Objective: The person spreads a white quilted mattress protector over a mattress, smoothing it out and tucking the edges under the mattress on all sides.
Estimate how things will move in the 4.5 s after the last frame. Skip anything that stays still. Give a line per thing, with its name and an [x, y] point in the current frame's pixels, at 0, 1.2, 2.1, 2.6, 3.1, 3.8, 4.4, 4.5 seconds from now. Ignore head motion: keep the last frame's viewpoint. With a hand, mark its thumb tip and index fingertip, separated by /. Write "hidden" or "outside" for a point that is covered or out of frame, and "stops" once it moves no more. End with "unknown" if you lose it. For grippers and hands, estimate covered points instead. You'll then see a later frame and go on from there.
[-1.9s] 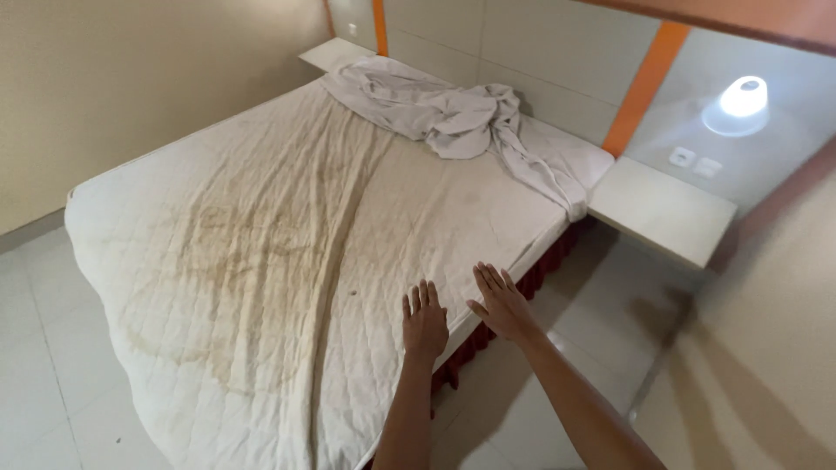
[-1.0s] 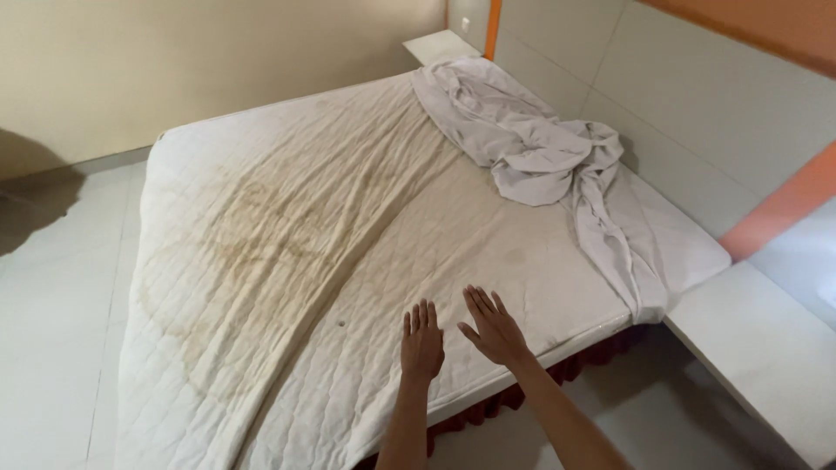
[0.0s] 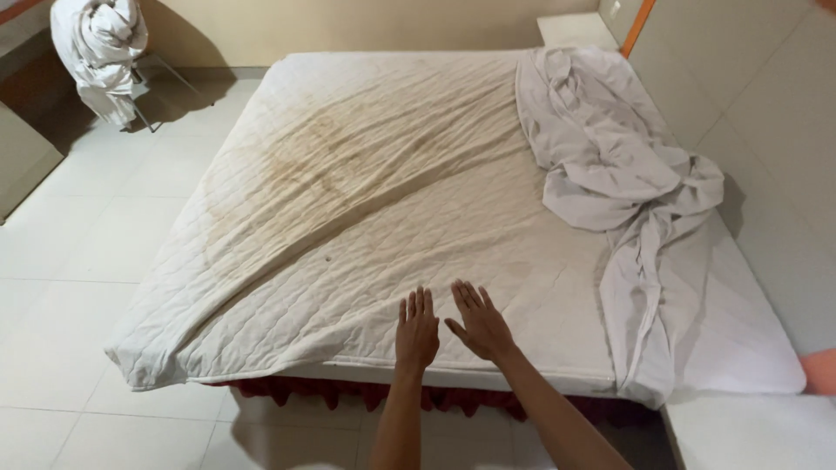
white quilted mattress protector: [385, 209] [367, 226] [380, 236] [375, 237] [378, 231] [377, 256] [400, 245] [404, 244]
left hand: [436, 317]/[427, 290] [466, 357]/[457, 325] [497, 357]/[488, 330] [484, 363]/[484, 339] [505, 360]/[502, 338] [536, 370]/[538, 346] [578, 361]/[578, 343] [580, 362]/[581, 342]
right hand: [445, 320]/[455, 283] [473, 365]/[472, 323] [505, 354]/[501, 326] [517, 355]/[505, 334] [532, 352]/[520, 332] [547, 374]/[547, 342] [601, 366]/[597, 341] [603, 368]/[596, 345]

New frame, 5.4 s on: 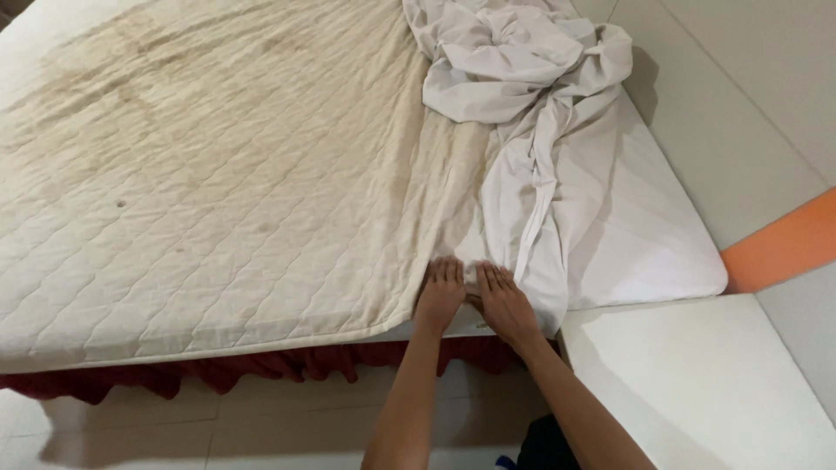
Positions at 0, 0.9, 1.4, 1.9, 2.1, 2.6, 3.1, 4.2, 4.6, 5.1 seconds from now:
white quilted mattress protector: [229, 170] [243, 186] [248, 143] [266, 94] stops
left hand: [457, 284]/[455, 260] [478, 336]/[478, 310] [480, 345]/[483, 311] [376, 282]/[384, 232] [305, 261]/[308, 203] [67, 239]/[41, 170] outside outside outside outside
right hand: [474, 297]/[481, 266] [500, 339]/[492, 306] [505, 349]/[501, 307] [422, 287]/[457, 241] [368, 260]/[405, 210] [130, 205]/[180, 143] outside outside outside outside

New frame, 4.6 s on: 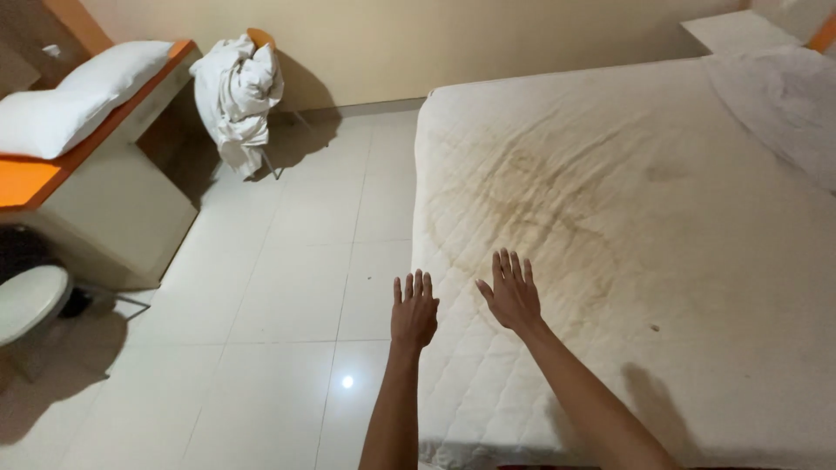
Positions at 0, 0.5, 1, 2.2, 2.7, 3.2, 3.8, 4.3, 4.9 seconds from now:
left hand: [436, 298]/[424, 272] [430, 240]/[427, 217] [436, 196]/[438, 175] [446, 144]/[457, 131] [451, 128]/[464, 117] [450, 116]/[462, 103] [466, 107]/[477, 96] [469, 102]/[481, 94] [468, 119]/[481, 113]
right hand: [478, 279]/[497, 250] [461, 237]/[486, 220] [451, 202]/[477, 190] [446, 139]/[469, 134] [448, 125]/[468, 122] [447, 110]/[466, 108] [466, 97]/[483, 95] [470, 89]/[487, 89] [465, 105]/[479, 106]

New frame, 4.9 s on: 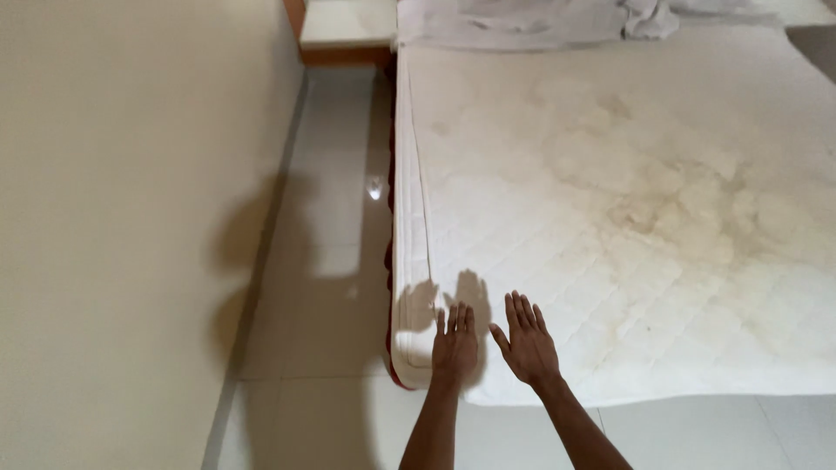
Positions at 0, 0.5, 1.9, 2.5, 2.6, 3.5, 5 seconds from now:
white quilted mattress protector: [620, 196] [620, 196] [617, 249] [615, 261] [623, 260] [663, 230] [663, 230]
left hand: [469, 339]/[467, 308] [488, 382]/[463, 327] [467, 375]/[466, 352] [446, 401]/[453, 373] [438, 405]/[456, 374] [629, 401]/[625, 359] [779, 395]/[759, 345]
right hand: [492, 327]/[511, 295] [476, 362]/[496, 326] [486, 373]/[479, 351] [476, 399]/[468, 369] [472, 406]/[471, 368] [663, 418]/[694, 377] [814, 384]/[825, 341]

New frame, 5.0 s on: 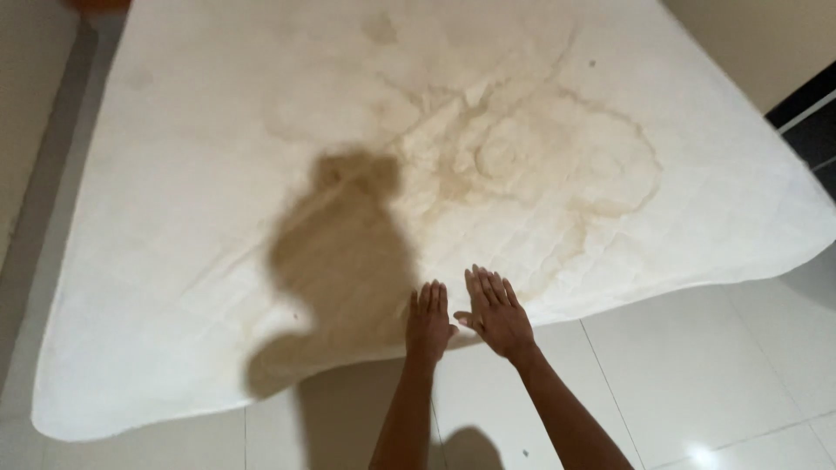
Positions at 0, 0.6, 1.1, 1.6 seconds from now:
white quilted mattress protector: [411, 170] [409, 182] [427, 178] [461, 165]
left hand: [456, 329]/[440, 283] [440, 331]/[438, 301] [492, 326]/[481, 285] [505, 308]/[509, 280]
right hand: [460, 319]/[474, 274] [467, 323]/[461, 290] [505, 316]/[519, 269] [541, 298]/[535, 270]

